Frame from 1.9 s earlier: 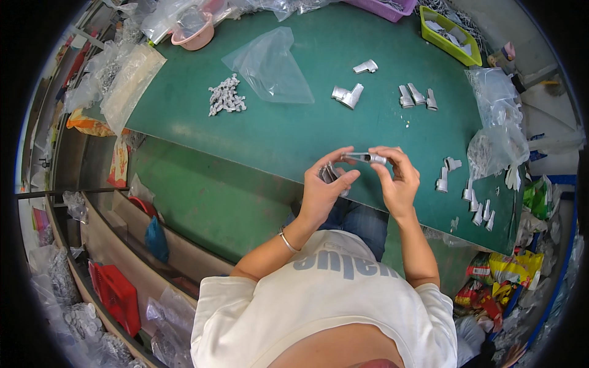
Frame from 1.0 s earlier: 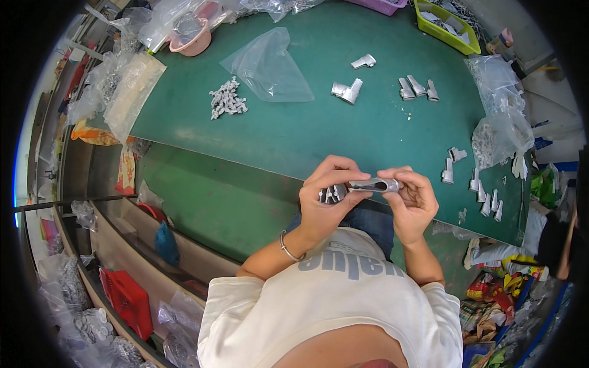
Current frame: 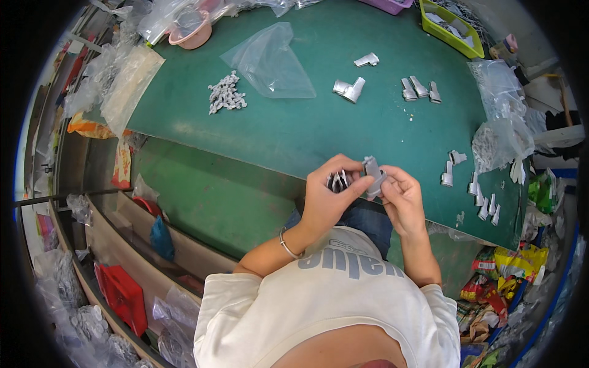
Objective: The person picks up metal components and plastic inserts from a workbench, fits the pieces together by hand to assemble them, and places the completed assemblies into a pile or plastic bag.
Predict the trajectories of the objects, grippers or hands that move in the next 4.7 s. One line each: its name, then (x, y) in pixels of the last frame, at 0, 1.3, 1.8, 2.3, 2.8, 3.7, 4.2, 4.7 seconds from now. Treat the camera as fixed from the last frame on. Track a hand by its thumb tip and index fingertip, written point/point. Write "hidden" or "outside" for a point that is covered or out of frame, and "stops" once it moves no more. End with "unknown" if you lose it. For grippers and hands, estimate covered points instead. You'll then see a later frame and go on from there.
silver metal sleeve part: (374, 177) (441, 95) stops
silver metal sleeve part: (355, 89) (377, 127) (371, 188) (449, 94) (450, 100) stops
silver metal sleeve part: (367, 60) (367, 60) (367, 60) (367, 60) (363, 59) (358, 184) (362, 194) (359, 196)
silver metal sleeve part: (333, 182) (317, 171) (328, 186) (303, 175) (303, 177) (320, 198) (314, 201) (322, 202)
silver metal sleeve part: (343, 180) (326, 169) (338, 185) (312, 172) (312, 173) (331, 196) (327, 199) (333, 200)
left hand: (366, 179)/(362, 170) (349, 166)/(346, 147) (364, 191)/(370, 166) (334, 169)/(336, 154) (333, 171)/(334, 156) (357, 189)/(359, 172) (358, 197)/(358, 180) (366, 203)/(364, 180)
right hand: (384, 181)/(377, 166) (369, 136)/(365, 119) (367, 205)/(356, 151) (448, 92)/(455, 90) (374, 70)/(366, 55) (371, 181)/(372, 165) (379, 192)/(382, 174) (381, 189)/(375, 170)

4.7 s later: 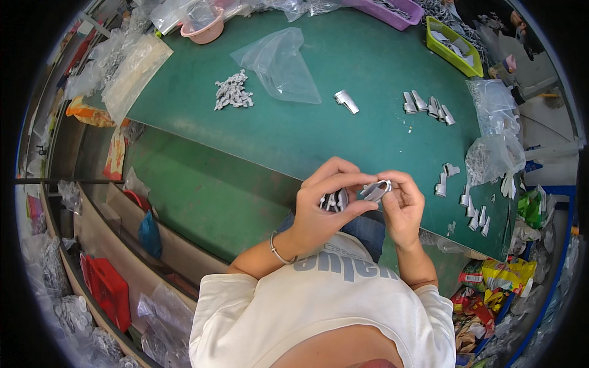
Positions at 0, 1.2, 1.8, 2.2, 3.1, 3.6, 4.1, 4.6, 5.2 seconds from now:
silver metal sleeve part: (375, 191) (367, 188) (436, 160) (438, 172) stops
silver metal sleeve part: (346, 101) (346, 101) (346, 101) (346, 101) (381, 182) (430, 153) (422, 164) stops
silver metal sleeve part: (329, 201) (328, 194) (317, 172) (328, 173) (338, 187) (338, 180) (347, 197) (323, 155) (330, 145)
silver metal sleeve part: (340, 200) (338, 193) (326, 172) (337, 174) (348, 191) (348, 182) (365, 184) (332, 167) (340, 153)
left hand: (370, 205)/(371, 182) (362, 192)/(362, 179) (344, 170)/(341, 154) (352, 172)/(351, 158) (364, 185)/(369, 175) (358, 183)/(361, 162) (359, 172)/(369, 159) (338, 151)/(337, 151) (347, 154)/(343, 129)
right hand: (385, 192)/(379, 174) (384, 184)/(353, 185) (428, 162)/(435, 160) (374, 130)/(390, 115) (384, 190)/(385, 169) (422, 156)/(426, 145) (360, 200)/(368, 175) (417, 194)/(423, 185) (444, 165)/(455, 167)

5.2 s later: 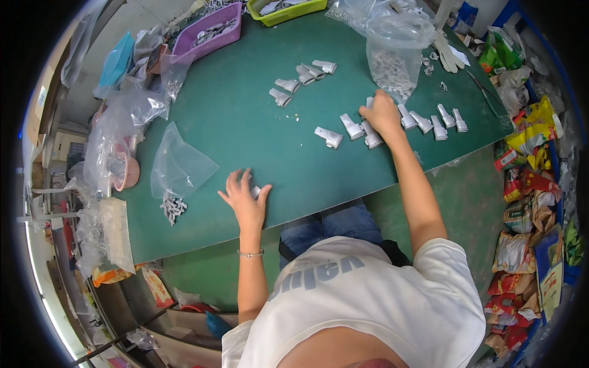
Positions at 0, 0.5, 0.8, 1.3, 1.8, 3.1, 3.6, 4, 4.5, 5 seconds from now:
silver metal sleeve part: (371, 103) (374, 137) (358, 151) (348, 170) (344, 177) (343, 195) (342, 197) (345, 191) (332, 193) (328, 196)
silver metal sleeve part: (372, 136) (372, 136) (374, 138) (378, 141) (385, 139) (382, 194) (375, 193) (376, 179) (362, 179) (357, 179)
left hand: (268, 185)/(247, 170) (344, 147)/(326, 126) (338, 156)/(337, 139) (349, 178)/(347, 163) (333, 184)/(339, 167) (342, 201)/(341, 182) (348, 207)/(347, 186) (275, 199)/(262, 186) (264, 199)/(255, 190) (265, 195)/(252, 185)
right hand: (364, 107)/(378, 98) (381, 132)/(379, 117) (366, 145)/(371, 122) (372, 148)/(383, 131) (378, 147)/(384, 133) (352, 203)/(348, 185) (346, 203)/(348, 182) (358, 179)/(357, 177) (347, 178)/(341, 174) (341, 179)/(336, 178)

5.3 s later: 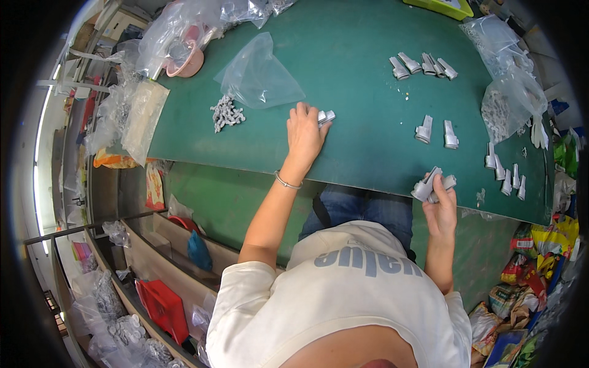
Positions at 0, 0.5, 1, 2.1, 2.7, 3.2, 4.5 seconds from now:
silver metal sleeve part: (450, 134) (450, 134) (450, 134) (450, 134) (450, 134) (450, 135) (457, 189)
silver metal sleeve part: (424, 129) (424, 129) (424, 129) (424, 129) (424, 129) (426, 128) (431, 179)
silver metal sleeve part: (426, 185) (423, 185) (421, 189) (413, 195) (434, 184) (459, 136) (460, 195)
silver metal sleeve part: (445, 185) (443, 180) (441, 182) (431, 187) (453, 187) hidden (470, 203)
silver metal sleeve part: (326, 116) (355, 139) (362, 150) (353, 133) (320, 108) stops
silver metal sleeve part: (336, 144) (333, 149) (343, 166) (354, 153) (337, 131) (328, 118) (328, 118)
left hand: (327, 123)/(318, 110) (339, 129)/(358, 122) (346, 137)/(370, 135) (348, 129)/(372, 117) (327, 117)/(314, 102) (421, 138)/(411, 111) (426, 193)/(440, 165)
right hand: (439, 176)/(434, 171) (436, 173)/(427, 172) (433, 175)/(424, 175) (421, 181)/(415, 181) (437, 178)/(436, 170) (453, 139)/(465, 135) (442, 198)/(451, 176)

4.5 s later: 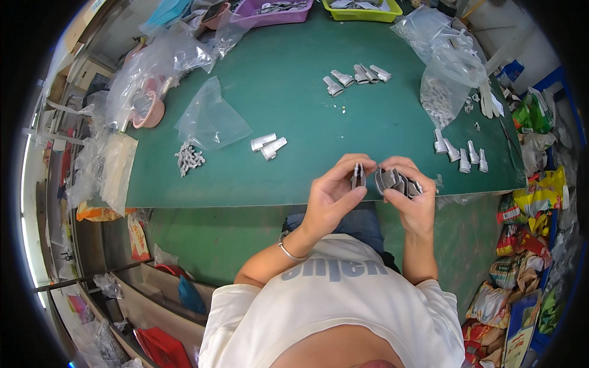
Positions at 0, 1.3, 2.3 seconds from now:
left hand: (363, 191)/(370, 162) (359, 187)/(360, 160) (393, 139)/(398, 141)
right hand: (384, 192)/(387, 170) (357, 196)/(363, 176) (433, 157)/(443, 147)

